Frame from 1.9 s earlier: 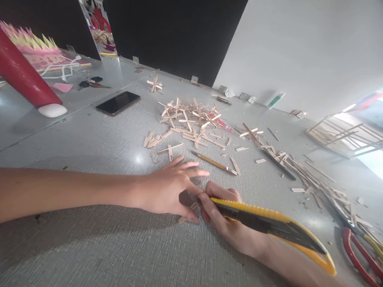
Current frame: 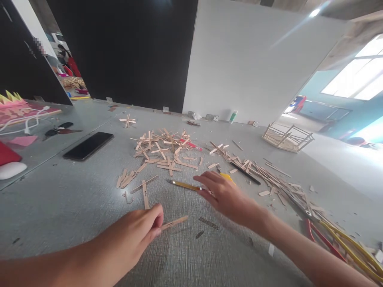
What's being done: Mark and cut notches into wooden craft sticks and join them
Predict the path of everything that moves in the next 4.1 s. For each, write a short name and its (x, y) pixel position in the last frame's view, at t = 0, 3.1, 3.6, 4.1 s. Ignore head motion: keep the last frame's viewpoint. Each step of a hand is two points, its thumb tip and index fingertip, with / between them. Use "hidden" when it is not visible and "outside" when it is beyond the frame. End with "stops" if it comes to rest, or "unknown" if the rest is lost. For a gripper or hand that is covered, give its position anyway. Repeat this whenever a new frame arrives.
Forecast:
large yellow utility knife: (227, 178) (234, 190) stops
slim yellow craft knife: (186, 186) hidden (171, 226) (170, 224)
notched wooden craft stick: (172, 223) (168, 220) (167, 220) (166, 217)
left hand: (157, 232)/(155, 239) (160, 236)/(151, 254) stops

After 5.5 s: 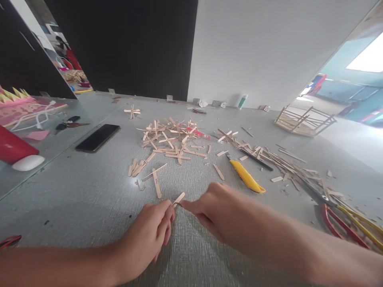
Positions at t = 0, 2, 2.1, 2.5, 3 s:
right hand: (204, 212)/(190, 223) (198, 197)/(204, 211) (196, 208)/(195, 220) (200, 226)/(182, 217) (196, 216)/(187, 225)

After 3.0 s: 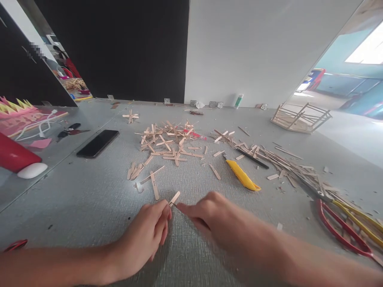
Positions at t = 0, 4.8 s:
slim yellow craft knife: (176, 206) (193, 209)
notched wooden craft stick: (173, 200) (174, 191)
left hand: (170, 215)/(166, 230) (178, 193)/(166, 210)
right hand: (191, 216)/(183, 225) (192, 208)/(181, 216)

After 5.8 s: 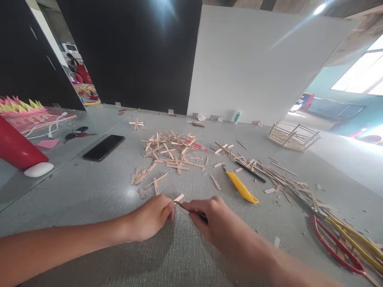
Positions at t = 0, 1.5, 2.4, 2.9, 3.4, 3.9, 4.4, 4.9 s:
slim yellow craft knife: (197, 214) (212, 236) (195, 238) stops
notched wooden craft stick: (177, 199) (192, 208) (188, 215) (189, 210) (187, 212) stops
left hand: (177, 206)/(169, 220) (187, 212)/(180, 236) (186, 213)/(184, 231) (190, 213)/(180, 222) (188, 215)/(182, 219) (188, 216)/(177, 226) (189, 218)/(176, 228) (190, 221)/(175, 229)
right hand: (194, 212)/(181, 219) (203, 213)/(196, 204) (189, 201)/(191, 220) (196, 198)/(192, 210) (194, 202)/(191, 213) (192, 206)/(190, 215) (193, 217)/(189, 216) (194, 207)/(192, 213)

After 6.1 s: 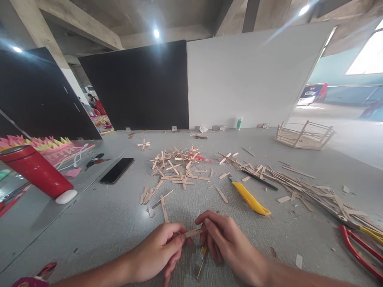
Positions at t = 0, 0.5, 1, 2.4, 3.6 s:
right hand: (204, 215)/(197, 230) (200, 217)/(195, 230) (199, 222)/(195, 231) (201, 227)/(195, 240) (201, 227)/(195, 240)

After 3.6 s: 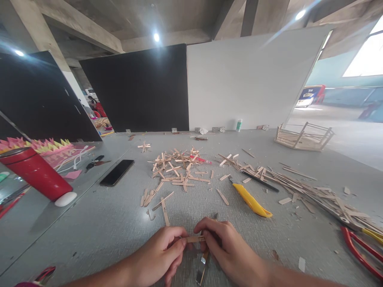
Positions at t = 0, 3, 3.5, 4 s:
notched wooden craft stick: (194, 239) (211, 226) stops
red and yellow scissors: (357, 238) hidden hidden (261, 251)
left hand: (194, 239)/(185, 253) (177, 229)/(172, 228) (185, 234)/(176, 230) (186, 230)/(174, 233)

